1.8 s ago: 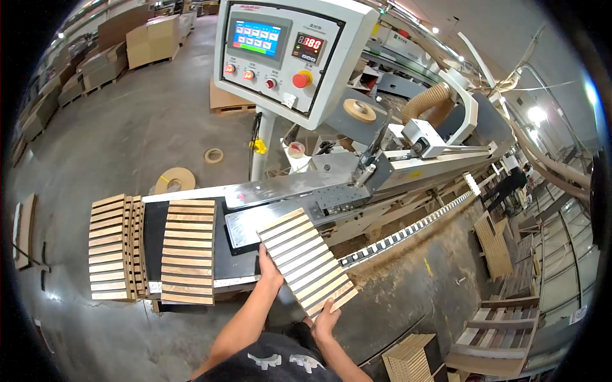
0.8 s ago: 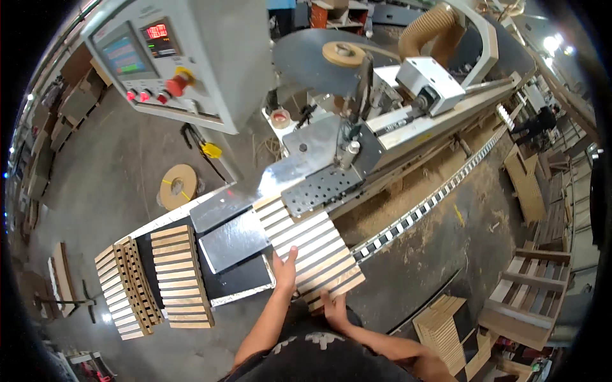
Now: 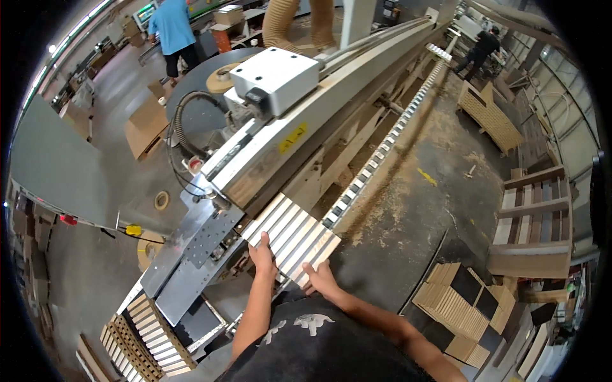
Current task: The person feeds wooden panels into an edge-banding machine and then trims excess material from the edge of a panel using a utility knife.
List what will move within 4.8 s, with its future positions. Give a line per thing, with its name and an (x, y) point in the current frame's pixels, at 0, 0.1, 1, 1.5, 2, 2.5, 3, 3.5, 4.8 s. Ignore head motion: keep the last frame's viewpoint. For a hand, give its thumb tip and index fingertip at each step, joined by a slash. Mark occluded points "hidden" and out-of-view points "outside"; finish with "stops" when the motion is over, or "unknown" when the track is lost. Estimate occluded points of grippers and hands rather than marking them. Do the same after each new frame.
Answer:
grooved wooden panel: (290, 238) (302, 237) (410, 106) stops
grooved wooden panel with black back: (159, 334) (159, 334) (163, 330) (169, 322) (180, 335) (184, 354) (161, 367) (168, 368) (170, 377)
left hand: (266, 230)/(259, 232) (271, 221)/(262, 226) (179, 363)/(176, 363) (180, 359)/(177, 361) (204, 370)/(201, 368) (170, 364)/(175, 349) (158, 345)/(156, 343) (153, 335)/(152, 335) (147, 351)/(147, 348)
right hand: (306, 263)/(314, 264) (312, 253)/(317, 250) (335, 250)/(334, 260) (263, 337)/(267, 334) (220, 361)/(221, 358) (217, 381)/(213, 369) outside outside outside

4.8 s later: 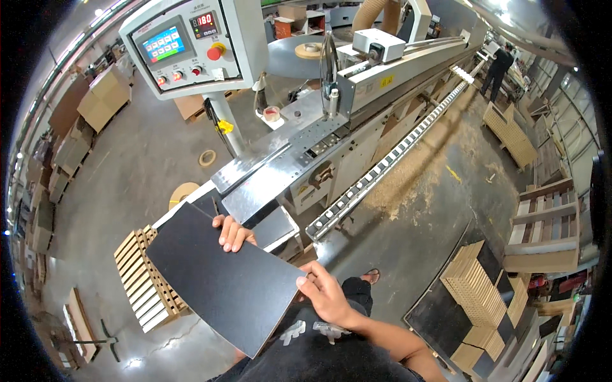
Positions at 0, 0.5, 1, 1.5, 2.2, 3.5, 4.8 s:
grooved wooden panel with black back: (224, 279) (208, 300) (199, 310) (202, 277) (308, 209) (331, 188) (361, 202)
left hand: (211, 231)/(215, 224) (184, 256)/(183, 247) (176, 262)/(174, 258) (192, 262)/(199, 249) (287, 206)/(281, 214) (316, 189)/(304, 197) (320, 223)/(325, 215)
right hand: (298, 279)/(298, 276) (285, 264)/(280, 276) (289, 267)/(288, 268) (303, 292)/(308, 270) (323, 256)/(321, 262) (353, 227)/(350, 249) (408, 221)/(402, 209)

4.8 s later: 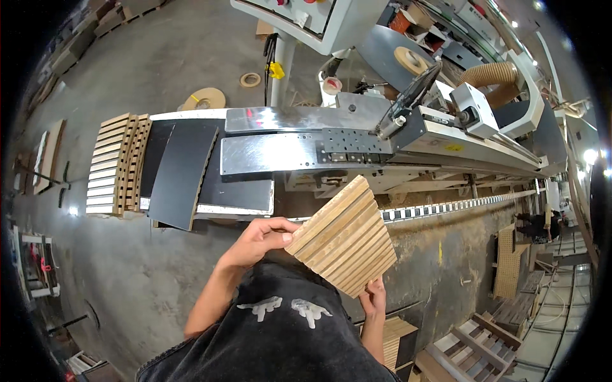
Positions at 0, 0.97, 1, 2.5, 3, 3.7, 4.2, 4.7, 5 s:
grooved wooden panel with black back: (344, 237) (332, 248) (328, 248) (95, 288) (43, 255) (37, 175) (77, 91) (113, 72) (155, 40)
left hand: (290, 239)/(301, 232) (269, 269)/(283, 250) (265, 270)/(278, 250) (59, 271)/(72, 270) (39, 251)/(42, 250) (32, 167)/(36, 173) (80, 75)/(79, 83) (129, 53)/(125, 60) (156, 43)/(150, 51)
right hand: (370, 279)/(375, 262) (378, 257)/(365, 246) (376, 257)/(363, 247) (115, 280)/(117, 284) (67, 239)/(71, 244) (46, 164)/(48, 167) (140, 161)/(142, 164) (160, 92)/(161, 95) (200, 48)/(202, 51)

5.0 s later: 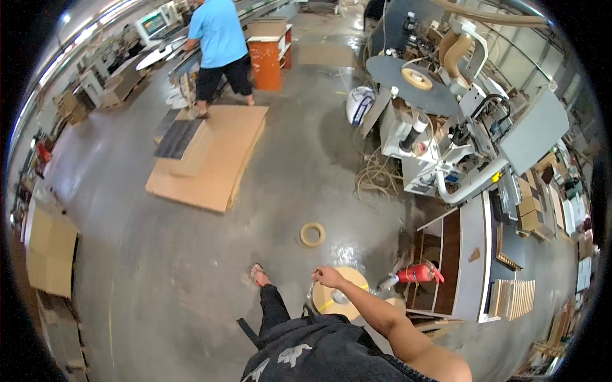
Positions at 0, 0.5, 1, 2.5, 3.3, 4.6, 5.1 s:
grooved wooden panel with black back: (248, 355) (196, 216) (228, 139) (319, 33) (329, 25) (345, 24) (347, 21)
red and black utility knife: hidden hidden hidden (420, 113) (397, 74) (354, 20) (353, 20)
left hand: (237, 354)/(244, 363) (179, 197)/(177, 209) (220, 128)/(216, 137) (316, 21)/(312, 23) (325, 15)/(325, 20) (341, 16)/(342, 24) (344, 14)/(345, 23)
right hand: (315, 274)/(314, 272) (325, 245)/(323, 247) (323, 142)/(322, 145) (411, 108)/(409, 112) (396, 72)/(397, 75) (350, 19)/(351, 21) (349, 19)/(351, 22)

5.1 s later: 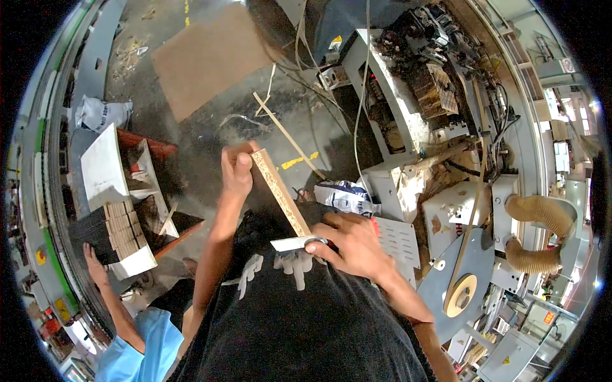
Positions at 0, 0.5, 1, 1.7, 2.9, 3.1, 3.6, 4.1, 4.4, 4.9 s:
grooved wooden panel with black back: (279, 195) (281, 194) (285, 198) (284, 197) (257, 242) (267, 262) (304, 333) (341, 376) outside outside
red and black utility knife: (325, 240) (326, 240) (324, 229) (325, 230) (288, 267) (294, 278) (319, 360) outside outside outside
left hand: (243, 157)/(256, 163) (246, 152)/(258, 161) (252, 154)/(264, 158) (252, 152)/(256, 162) (247, 193)/(262, 215) (274, 217)/(274, 233) (332, 319)/(318, 310) (372, 376)/(355, 363) outside/(368, 378) outside
right hand: (311, 249)/(317, 236) (310, 248)/(316, 239) (308, 236)/(314, 226) (307, 237)/(313, 225) (269, 264)/(283, 259) (278, 279)/(290, 273) (311, 358)/(318, 353) outside outside outside

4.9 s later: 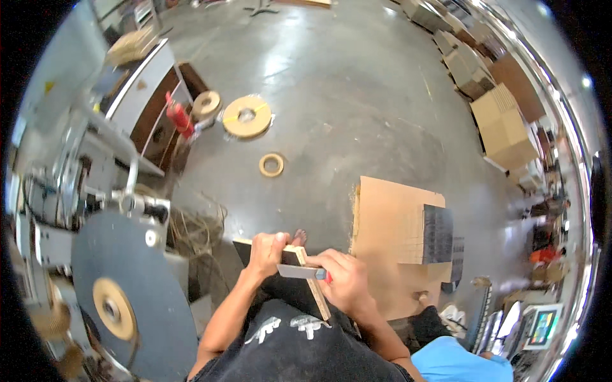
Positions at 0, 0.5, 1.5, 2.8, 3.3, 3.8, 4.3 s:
grooved wooden panel with black back: (290, 272) (324, 150) (332, 28) outside outside (164, 9) (135, 22)
red and black utility knife: (324, 274) (361, 143) (355, 26) outside outside outside outside
left hand: (282, 233)/(285, 246) (322, 117)/(317, 136) (331, 19)/(326, 26) outside outside/(188, 1) (146, 14)/(150, 18) (122, 26)/(127, 31)
right hand: (314, 273)/(312, 261) (354, 141)/(358, 133) (350, 25)/(349, 21) outside outside outside outside

